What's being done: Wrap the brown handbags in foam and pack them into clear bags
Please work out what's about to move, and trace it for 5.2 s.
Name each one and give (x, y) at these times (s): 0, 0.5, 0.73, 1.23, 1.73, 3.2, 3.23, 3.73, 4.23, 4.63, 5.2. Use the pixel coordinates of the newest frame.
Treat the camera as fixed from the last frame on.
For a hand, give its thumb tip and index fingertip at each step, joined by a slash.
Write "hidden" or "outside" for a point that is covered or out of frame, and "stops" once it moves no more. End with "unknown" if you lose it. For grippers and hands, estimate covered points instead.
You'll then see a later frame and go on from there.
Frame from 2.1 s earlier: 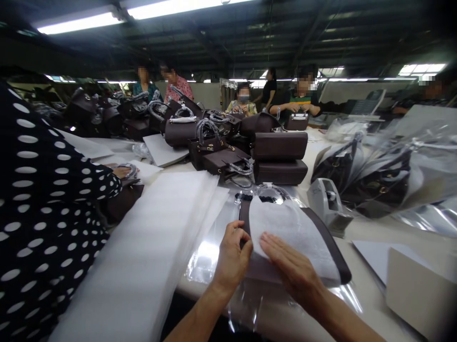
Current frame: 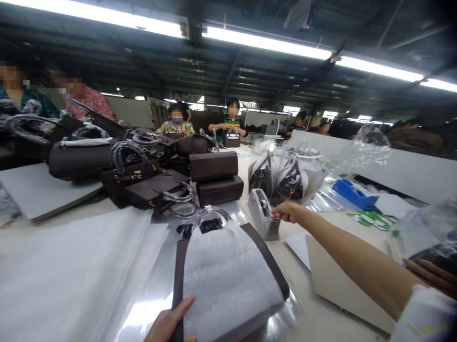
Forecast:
strip of clear tape: (271, 214) (279, 223) (277, 228) (283, 241) outside outside outside outside outside hidden hidden
right hand: (270, 208)/(271, 212) (282, 222)/(283, 227) (280, 228)/(280, 232) (284, 233)/(288, 240) (208, 341)/outside outside outside outside outside outside (262, 281)/(249, 276)

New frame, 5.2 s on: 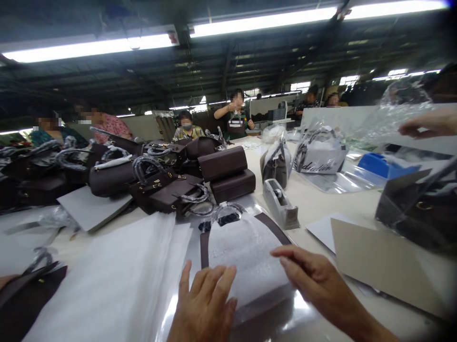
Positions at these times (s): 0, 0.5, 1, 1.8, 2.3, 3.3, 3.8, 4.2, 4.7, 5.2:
brown handbag wrapped in white foam: (246, 266) (252, 263) (255, 277) (265, 311) (266, 308) (263, 304) (260, 293) (261, 292) (260, 294) (265, 305)
left hand: (232, 296)/(236, 273) (262, 298)/(248, 260) (241, 316)/(250, 295) (271, 284)/(270, 277) (271, 281)/(267, 285) (313, 315)/(284, 284) (291, 291)/(293, 280) (293, 291)/(303, 286) (256, 280)/(261, 273) (258, 291)/(264, 299)
right hand: (277, 266)/(266, 263) (235, 207)/(235, 205) (248, 216)/(257, 225) (290, 301)/(272, 271) (285, 291)/(267, 262) (264, 264)/(252, 259) (268, 257)/(258, 259) (260, 259)/(252, 265) (264, 247)/(254, 254) (293, 274)/(274, 278)

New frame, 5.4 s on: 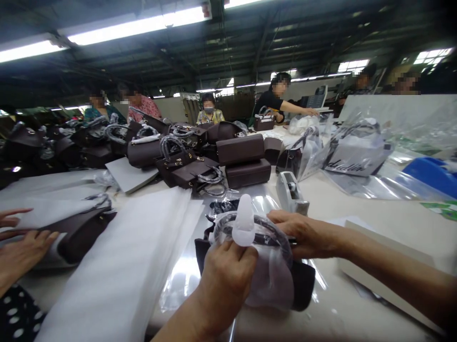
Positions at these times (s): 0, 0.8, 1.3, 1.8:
brown handbag wrapped in white foam: (255, 266) (253, 266) (245, 264) (245, 278)
left hand: (246, 255)/(253, 263) (246, 254)/(252, 258) (257, 268)/(263, 247) (200, 279)/(206, 259)
right hand: (279, 256)/(267, 254) (279, 248)/(277, 270) (287, 266)/(272, 222) (252, 247)/(255, 208)

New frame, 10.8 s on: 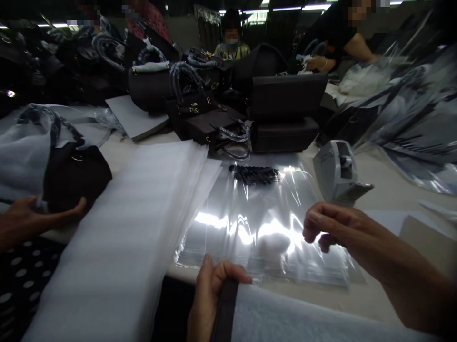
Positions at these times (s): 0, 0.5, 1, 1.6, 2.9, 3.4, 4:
clear plastic bag with black print: (261, 220) (261, 220) (262, 221) (263, 217) (275, 216) (276, 216) (290, 223)
left hand: (212, 259)/(245, 296) (260, 337)/(256, 328) (285, 326)/(303, 335) (255, 284)/(263, 261) (259, 266)/(263, 259) (269, 275)/(277, 267) (259, 284)/(258, 290)
right hand: (311, 225)/(311, 243) (293, 309)/(289, 319) (275, 250)/(267, 249) (274, 268)/(267, 263) (283, 265)/(278, 267) (277, 259)/(273, 266) (331, 218)/(329, 220)

